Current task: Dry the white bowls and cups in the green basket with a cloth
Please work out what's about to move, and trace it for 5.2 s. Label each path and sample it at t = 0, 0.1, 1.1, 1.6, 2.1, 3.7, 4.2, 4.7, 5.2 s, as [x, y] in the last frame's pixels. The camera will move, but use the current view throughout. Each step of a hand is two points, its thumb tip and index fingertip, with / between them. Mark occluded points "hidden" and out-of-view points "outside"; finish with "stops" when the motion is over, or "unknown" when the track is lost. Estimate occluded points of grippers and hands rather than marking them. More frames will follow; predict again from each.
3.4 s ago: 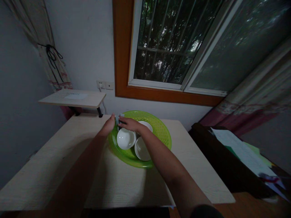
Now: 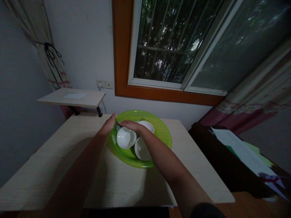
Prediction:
gray-blue cloth: [118, 127] [117, 128] [117, 130] [128, 119] [133, 119] [138, 118] [158, 139] [157, 139] hidden
right hand: [118, 123]/[119, 130] [117, 126]/[119, 131] [118, 131]/[118, 133] [128, 117]/[129, 116] [136, 120]/[136, 119] [139, 119]/[140, 119] [157, 140]/[155, 137] [158, 142]/[157, 138] unknown

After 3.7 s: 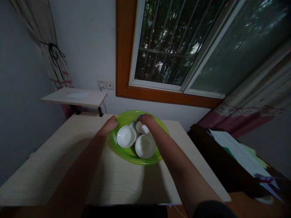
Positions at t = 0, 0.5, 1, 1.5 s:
gray-blue cloth: [138, 119] [157, 139] [156, 139] hidden
right hand: [139, 119]/[140, 119] [157, 140]/[155, 137] [157, 141]/[156, 138] unknown

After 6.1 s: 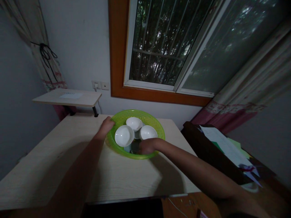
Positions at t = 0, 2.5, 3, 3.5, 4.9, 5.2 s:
gray-blue cloth: [134, 147] hidden [142, 146] [154, 128] hidden [151, 149]
white bowl: [149, 133] hidden [147, 132] [146, 139] [138, 143] [138, 143]

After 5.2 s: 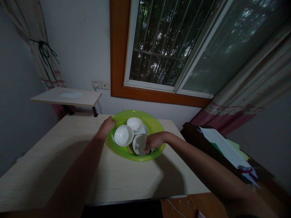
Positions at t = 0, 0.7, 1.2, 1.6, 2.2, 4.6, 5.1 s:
gray-blue cloth: [152, 150] [122, 145] [119, 135] [118, 134] hidden hidden [118, 141]
white bowl: [124, 136] [124, 136] [125, 129] [126, 126] hidden [129, 122] [126, 125]
right hand: [146, 154]/[147, 155] [116, 142]/[109, 136] [115, 128]/[113, 126] [116, 129]/[113, 126] unknown

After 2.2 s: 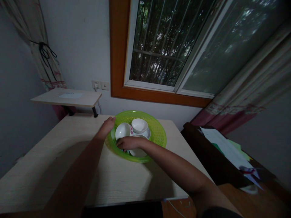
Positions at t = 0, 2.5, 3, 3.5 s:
gray-blue cloth: hidden hidden [118, 142] [132, 152]
white bowl: hidden [129, 123] [126, 126] [124, 132]

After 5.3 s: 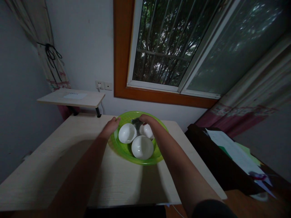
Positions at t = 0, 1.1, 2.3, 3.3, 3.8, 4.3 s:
green plastic basket: [139, 137] [140, 138] [140, 138] [140, 135] [141, 133] [141, 130]
gray-blue cloth: [137, 122] [135, 123] [154, 153] [162, 139] [170, 134] [165, 140]
white bowl: [142, 148] [142, 148] [141, 148] [142, 145] [144, 142] [146, 138]
white bowl: [146, 131] [146, 131] [146, 131] [146, 131] [147, 128] [144, 125]
left hand: [120, 118]/[118, 122] [121, 120]/[118, 123] [120, 121]/[118, 123] [119, 122]/[118, 123] [119, 123]/[117, 117] [117, 128]/[119, 119]
right hand: [135, 121]/[137, 120] [136, 123]/[136, 123] [155, 154]/[154, 153] [166, 138]/[164, 137] [169, 136]/[169, 135] [163, 143]/[162, 139]

